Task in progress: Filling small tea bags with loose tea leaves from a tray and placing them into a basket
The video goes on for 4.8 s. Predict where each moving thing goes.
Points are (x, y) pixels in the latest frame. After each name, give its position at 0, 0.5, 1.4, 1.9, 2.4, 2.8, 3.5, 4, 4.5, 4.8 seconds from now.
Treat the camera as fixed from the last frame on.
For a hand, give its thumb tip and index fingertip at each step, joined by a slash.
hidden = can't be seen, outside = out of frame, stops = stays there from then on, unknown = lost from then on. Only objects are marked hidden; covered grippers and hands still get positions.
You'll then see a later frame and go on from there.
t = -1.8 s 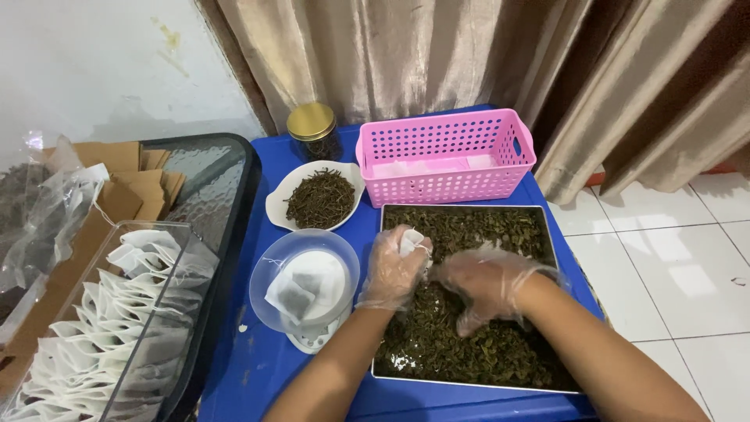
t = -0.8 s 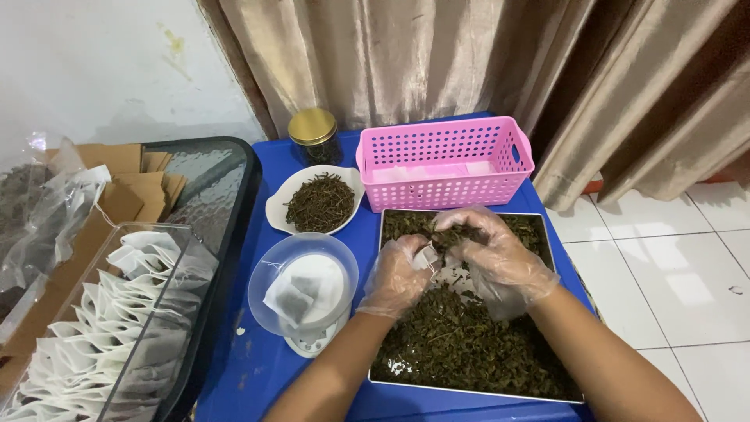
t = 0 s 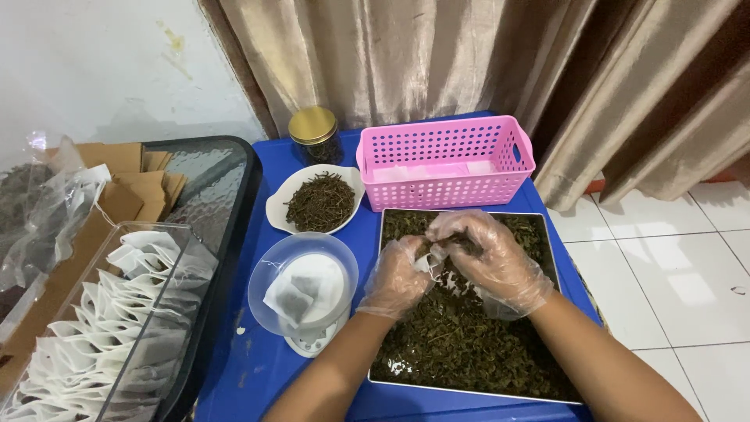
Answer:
white drawstring tea bag: (423, 261) (421, 266) (411, 252) (421, 258) (416, 260) (417, 260) (419, 260) (422, 256) stops
left hand: (451, 266)/(435, 251) (443, 261)/(434, 248) (433, 249)/(427, 246) (449, 263)/(435, 253) (447, 263)/(431, 242) (445, 264)/(432, 247) (439, 262)/(434, 244) (441, 262)/(435, 241) (435, 251)/(434, 240) (437, 252)/(435, 236)
right hand: (448, 247)/(440, 236) (425, 267)/(423, 258) (453, 270)/(448, 271) (439, 251)/(429, 232) (449, 251)/(432, 239) (442, 249)/(433, 245) (459, 247)/(435, 241) (440, 251)/(434, 250) (468, 230)/(446, 215) (444, 245)/(434, 240)

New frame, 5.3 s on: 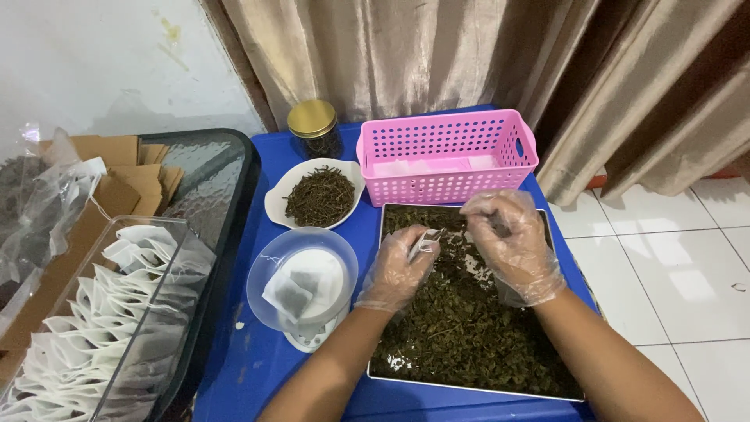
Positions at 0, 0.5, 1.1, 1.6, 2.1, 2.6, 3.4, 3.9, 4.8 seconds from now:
white drawstring tea bag: (422, 245) (422, 244) (418, 255) (427, 249) (431, 252) (427, 249) (425, 256) (430, 259) (431, 255)
left hand: (437, 246)/(436, 235) (436, 248)/(434, 238) (436, 251)/(434, 236) (437, 250)/(434, 239) (434, 257)/(431, 241) (433, 248)/(437, 241) (437, 255)/(436, 243) (434, 272)/(431, 250) (432, 258)/(428, 246)
right hand: (470, 217)/(462, 213) (461, 220)/(455, 222) (427, 261)/(424, 247) (456, 240)/(441, 238) (456, 227)/(443, 232) (470, 220)/(460, 226) (431, 244)/(438, 232) (433, 252)/(433, 250) (439, 246)/(448, 249)

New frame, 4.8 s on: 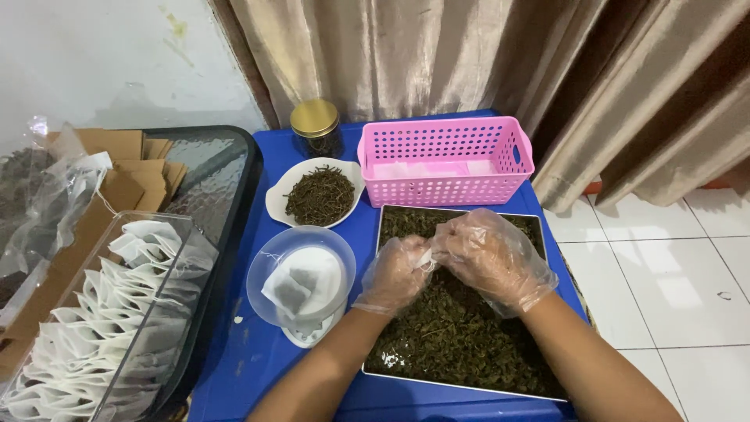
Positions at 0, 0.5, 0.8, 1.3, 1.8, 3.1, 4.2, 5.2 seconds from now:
white drawstring tea bag: (428, 258) (427, 255) (425, 256) (425, 249) (422, 259) (396, 239) (424, 259) (424, 261)
left hand: (429, 260)/(424, 249) (428, 262)/(430, 250) (434, 261)/(428, 248) (436, 254)/(434, 241) (433, 266)/(432, 244) (416, 241)/(412, 239) (443, 272)/(437, 248) (445, 269)/(436, 251)
right hand: (436, 250)/(444, 253) (435, 246)/(447, 245) (435, 254)/(447, 255) (449, 239)/(456, 240) (433, 262)/(438, 257) (419, 321)/(413, 308) (455, 258)/(446, 249) (445, 248)/(447, 250)

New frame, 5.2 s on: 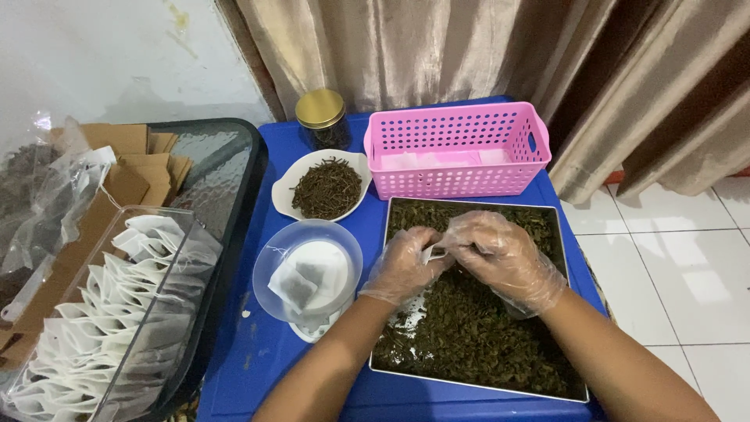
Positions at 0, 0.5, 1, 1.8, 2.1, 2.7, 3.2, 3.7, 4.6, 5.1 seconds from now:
white drawstring tea bag: (432, 253) (432, 254) (423, 246) (426, 252) (428, 253) (430, 250) (438, 227) (444, 232) stops
left hand: (454, 261)/(445, 243) (457, 261)/(451, 246) (435, 244)/(435, 244) (449, 259)/(440, 243) (453, 258)/(443, 244) (452, 265)/(447, 244) (446, 237)/(440, 227) (443, 240)/(442, 233) (431, 233)/(428, 232) (434, 233)/(427, 232)
right hand: (454, 240)/(455, 242) (448, 245)/(439, 239) (442, 303)/(438, 301) (432, 252)/(433, 238) (445, 242)/(440, 241) (440, 253)/(424, 254) (455, 226)/(461, 217) (453, 227)/(452, 215) (453, 233)/(456, 234) (458, 229)/(459, 225)

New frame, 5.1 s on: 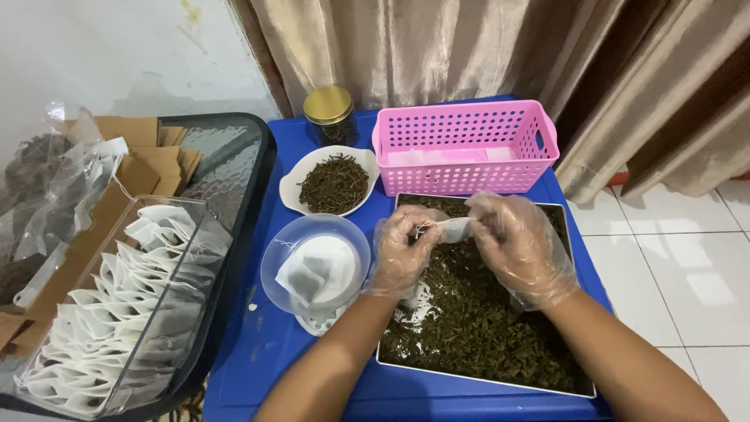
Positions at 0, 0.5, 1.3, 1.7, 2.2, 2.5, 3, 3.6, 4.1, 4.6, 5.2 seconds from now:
white drawstring tea bag: (452, 230) (429, 240) (419, 232) (432, 236) (437, 244) (437, 246) (443, 247) (452, 224) (447, 232) (454, 237) (396, 258)
left hand: (446, 227)/(439, 226) (452, 246)/(453, 235) (444, 231)/(434, 231) (451, 241)/(440, 238) (459, 253)/(447, 238) (459, 255)/(450, 236) (462, 255)/(452, 239) (457, 249)/(453, 224) (460, 252)/(456, 240) (454, 257)/(453, 253) (450, 290)/(448, 280)
right hand: (470, 222)/(471, 219) (451, 235)/(456, 221) (453, 324)/(452, 304) (451, 252)/(449, 252) (453, 241)/(454, 224) (459, 241)/(453, 226) (456, 240)/(450, 234) (465, 221)/(481, 237) (464, 227)/(464, 229) (446, 237)/(457, 236) (407, 258)/(412, 257)

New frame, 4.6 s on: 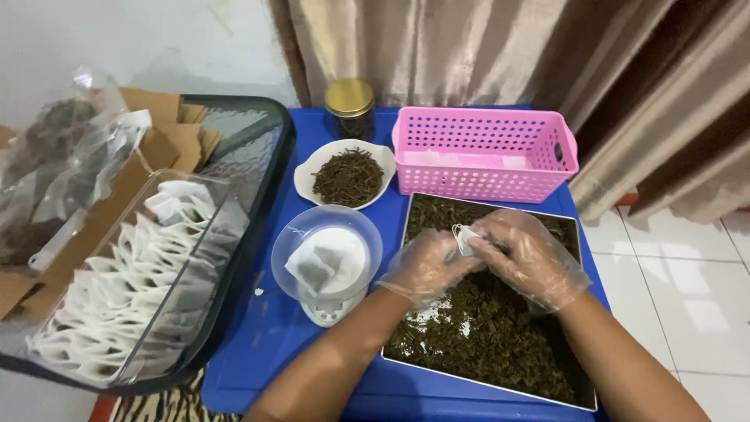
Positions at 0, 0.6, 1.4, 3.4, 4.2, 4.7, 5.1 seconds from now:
white drawstring tea bag: (466, 240) (405, 256) (328, 269) hidden (323, 273) (269, 202) (174, 169)
left hand: (470, 260)/(468, 256) (461, 292)/(457, 282) (449, 294)/(455, 292) (316, 296)/(332, 276) (177, 184)/(166, 196) (160, 198)/(143, 223) (168, 225)/(156, 239)
right hand: (464, 239)/(474, 239) (420, 257)/(425, 256) (481, 294)/(481, 263) (412, 297)/(404, 282) (307, 266)/(311, 287) (240, 206)/(252, 225) (155, 174)/(145, 189)

